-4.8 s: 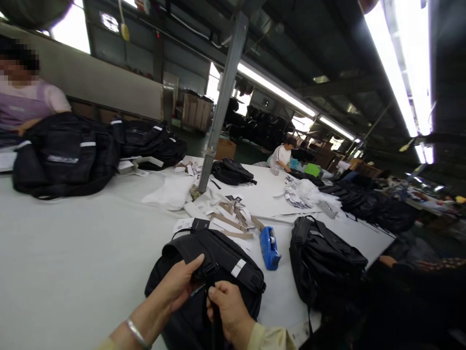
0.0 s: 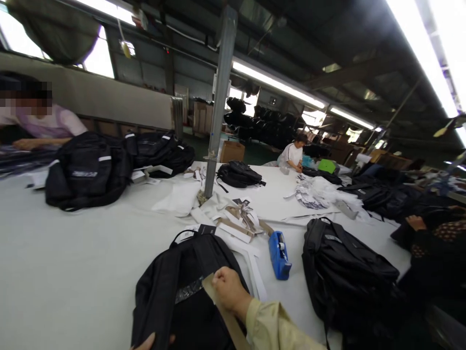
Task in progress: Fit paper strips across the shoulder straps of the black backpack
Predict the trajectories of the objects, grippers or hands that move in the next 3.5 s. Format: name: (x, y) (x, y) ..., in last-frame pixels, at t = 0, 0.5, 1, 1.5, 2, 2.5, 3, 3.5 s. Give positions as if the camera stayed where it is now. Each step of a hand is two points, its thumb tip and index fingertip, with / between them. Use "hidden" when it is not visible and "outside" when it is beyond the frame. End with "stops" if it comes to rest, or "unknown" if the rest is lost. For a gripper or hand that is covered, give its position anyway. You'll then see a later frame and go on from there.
black backpack: hidden hidden (195, 294) (190, 306) (187, 315) (192, 311) stops
white and brown paper strip: (229, 319) (206, 336) outside outside outside outside outside (147, 341)

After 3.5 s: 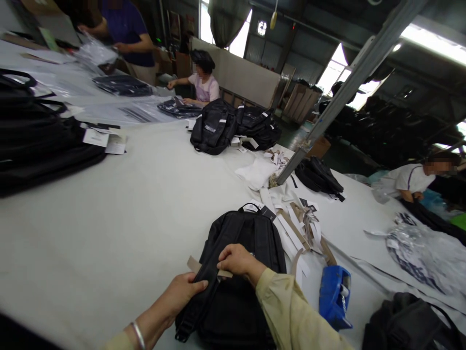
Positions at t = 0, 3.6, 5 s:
white and brown paper strip: (211, 270) (231, 284) (223, 283)
left hand: (209, 284)/(210, 284) (218, 272)/(217, 277) (218, 273)/(217, 279)

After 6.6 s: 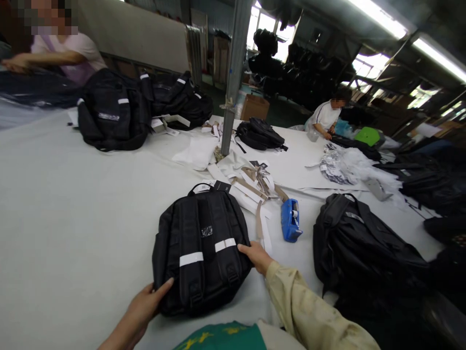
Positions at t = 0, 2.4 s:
black backpack: (202, 251) (194, 236)
left hand: (172, 275)/(172, 279) (164, 269)/(176, 269)
right hand: (243, 241)/(244, 240) (221, 262)/(219, 255)

